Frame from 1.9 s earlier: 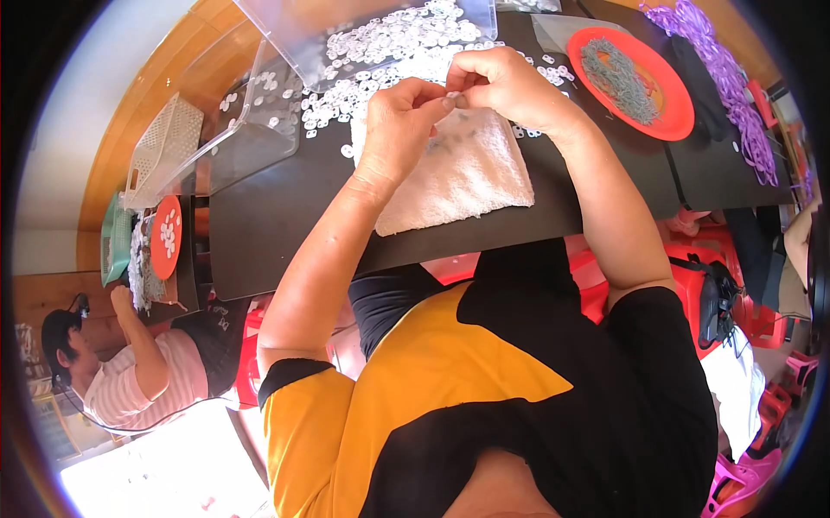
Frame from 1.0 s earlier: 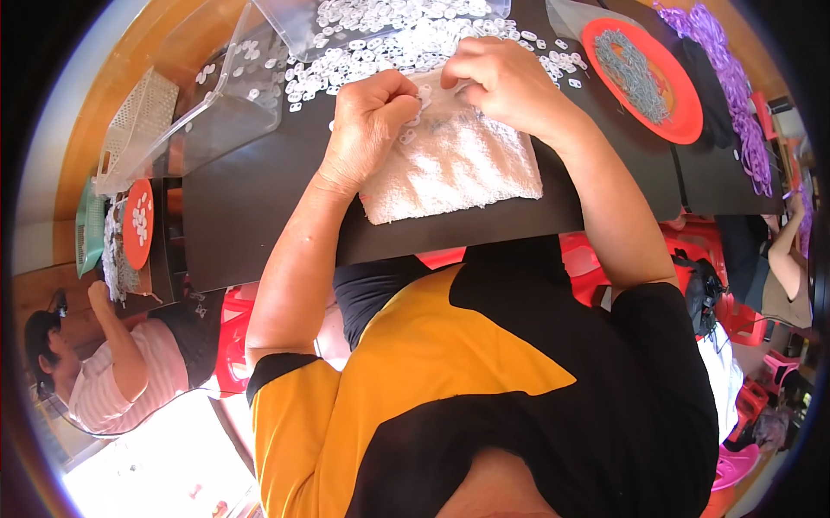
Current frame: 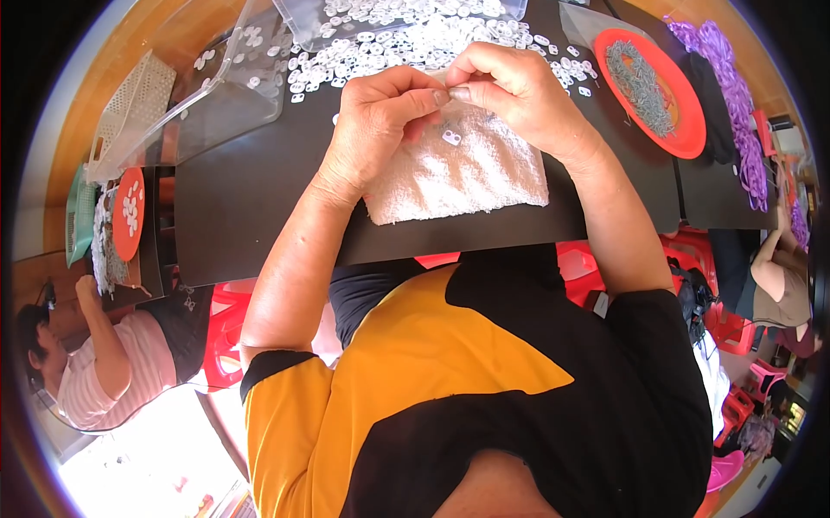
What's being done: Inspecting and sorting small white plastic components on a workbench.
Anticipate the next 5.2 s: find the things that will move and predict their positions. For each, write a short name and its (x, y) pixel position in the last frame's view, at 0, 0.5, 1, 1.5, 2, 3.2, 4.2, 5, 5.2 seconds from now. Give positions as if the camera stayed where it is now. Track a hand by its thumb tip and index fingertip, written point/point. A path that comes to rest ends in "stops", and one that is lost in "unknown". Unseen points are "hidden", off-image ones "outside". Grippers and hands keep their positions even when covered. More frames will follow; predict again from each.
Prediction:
small white two-hole plastic piece: hidden hidden hidden hidden hidden hidden (445, 81) (442, 76) (429, 76)
left hand: (439, 96)/(444, 100) (444, 102)/(440, 96) (446, 101)/(448, 87) (446, 106)/(444, 101) (441, 105)/(441, 102) (422, 82)/(430, 89) (438, 98)/(440, 104) (448, 89)/(440, 85) (429, 80)/(427, 79)
right hand: (461, 90)/(458, 82) (460, 82)/(459, 79) (460, 83)/(446, 68) (465, 82)/(451, 66) (459, 93)/(455, 98) (451, 84)/(451, 74) (462, 75)/(459, 79) (456, 72)/(457, 71) (451, 79)/(447, 76)

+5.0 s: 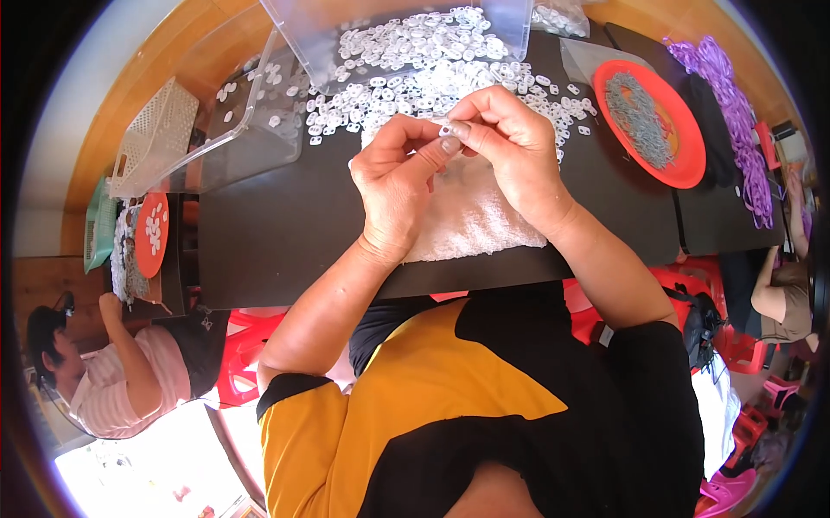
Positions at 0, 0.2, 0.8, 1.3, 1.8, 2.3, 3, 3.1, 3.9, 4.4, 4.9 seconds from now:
small white two-hole plastic piece: (446, 127) (435, 126) (439, 131) (436, 135) (438, 132) (436, 130) (434, 139) (434, 140) (432, 135) (434, 137) (438, 140)
left hand: (451, 139)/(445, 135) (435, 131)/(432, 129) (434, 135)/(434, 135) (433, 138)/(433, 139) (432, 137)/(432, 137) (436, 138)/(439, 141) (433, 141)/(431, 143) (433, 141)/(431, 145) (427, 135)/(428, 141) (433, 139)/(431, 145) (439, 142)/(436, 145)
right hand: (458, 123)/(459, 121) (454, 129)/(451, 126) (459, 131)/(456, 125) (456, 138)/(449, 131) (463, 134)/(447, 124) (464, 134)/(454, 126) (456, 143)/(447, 137) (456, 144)/(446, 138) (455, 139)/(442, 132) (458, 145)/(449, 137) (457, 146)/(450, 141)

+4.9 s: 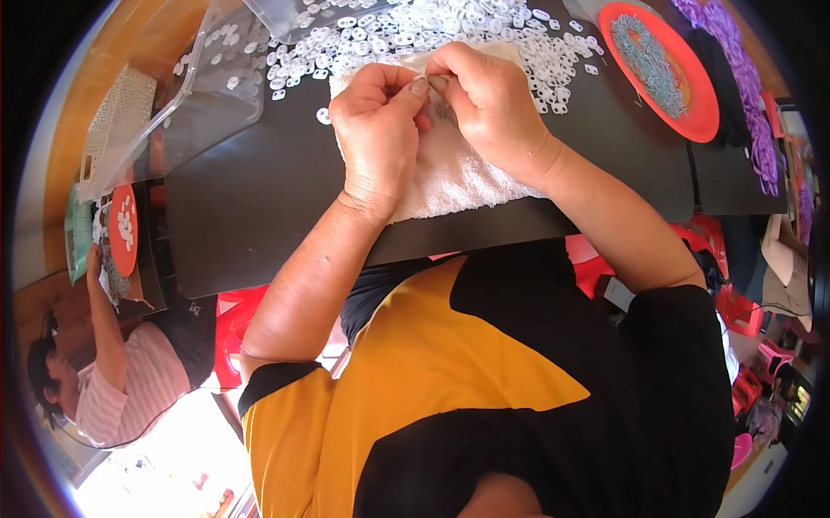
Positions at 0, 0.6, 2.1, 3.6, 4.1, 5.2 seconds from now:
small white two-hole plastic piece: (421, 80) (466, 67) (439, 44) (425, 74) stops
left hand: (423, 82)/(420, 85) (400, 68)/(402, 69) (400, 67)/(399, 68) (444, 91)/(433, 62) (436, 91)/(424, 61) (443, 98)/(427, 69)
right hand: (444, 85)/(437, 79) (487, 47)/(475, 43) (446, 47)/(429, 37) (444, 64)/(420, 40) (435, 63)/(438, 76) (435, 66)/(443, 90)

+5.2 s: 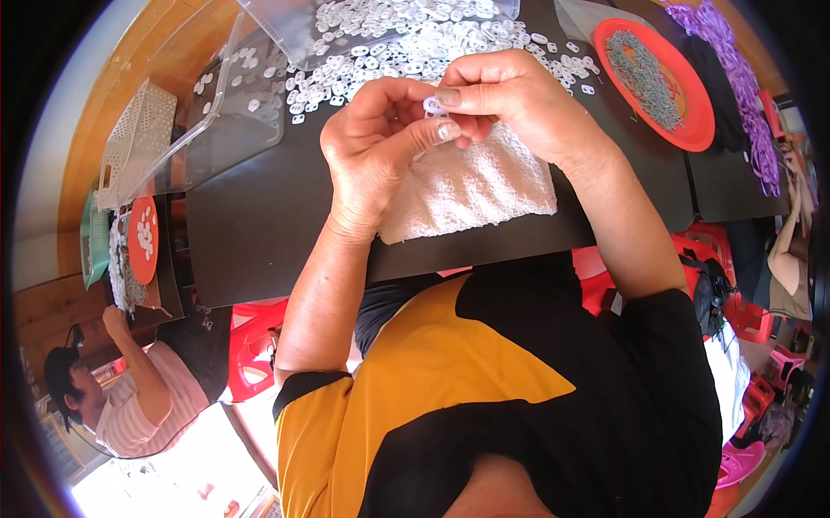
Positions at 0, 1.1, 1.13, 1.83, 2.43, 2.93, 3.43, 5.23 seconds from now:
left hand: (450, 124)/(434, 97) (452, 128)/(426, 100) (450, 127)/(424, 101) (317, 122)/(297, 96) (351, 145)/(340, 129) (348, 145)/(333, 142) (434, 137)/(434, 124) (426, 112)/(418, 102)
right hand: (441, 95)/(450, 117) (435, 94)/(438, 115) (435, 95)/(439, 116) (551, 87)/(558, 46) (518, 63)/(507, 41) (383, 95)/(382, 91) (462, 53)/(450, 48) (466, 68)/(462, 66)

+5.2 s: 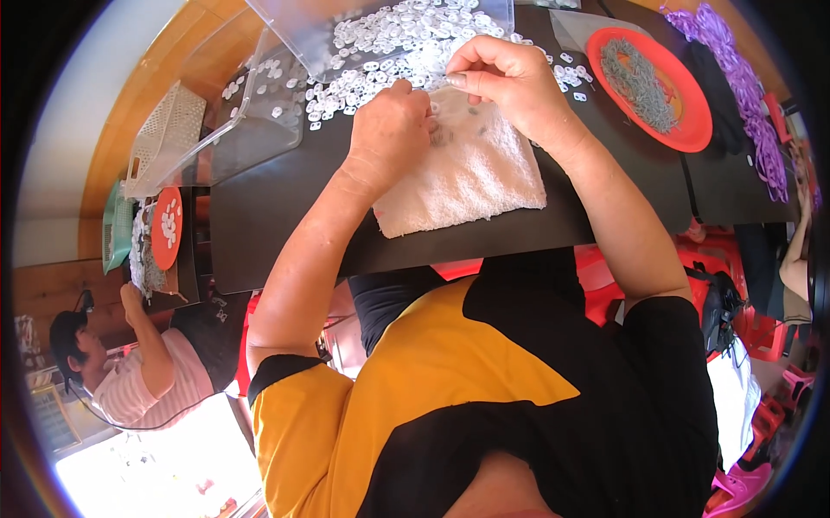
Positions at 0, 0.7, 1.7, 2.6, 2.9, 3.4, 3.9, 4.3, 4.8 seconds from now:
small white two-hole plastic piece: (447, 76) (432, 86) (425, 93) (427, 102) stops
left hand: (429, 122)/(422, 112) (421, 93)/(425, 90) (423, 95)/(422, 97) (420, 105)/(422, 106) (421, 104)/(422, 105) (424, 108)/(424, 112) stops
right hand: (459, 80)/(455, 78) (448, 87)/(443, 86) (444, 93)/(438, 92) (437, 107)/(436, 103) (447, 106)/(435, 97) (441, 110)/(439, 106) stops

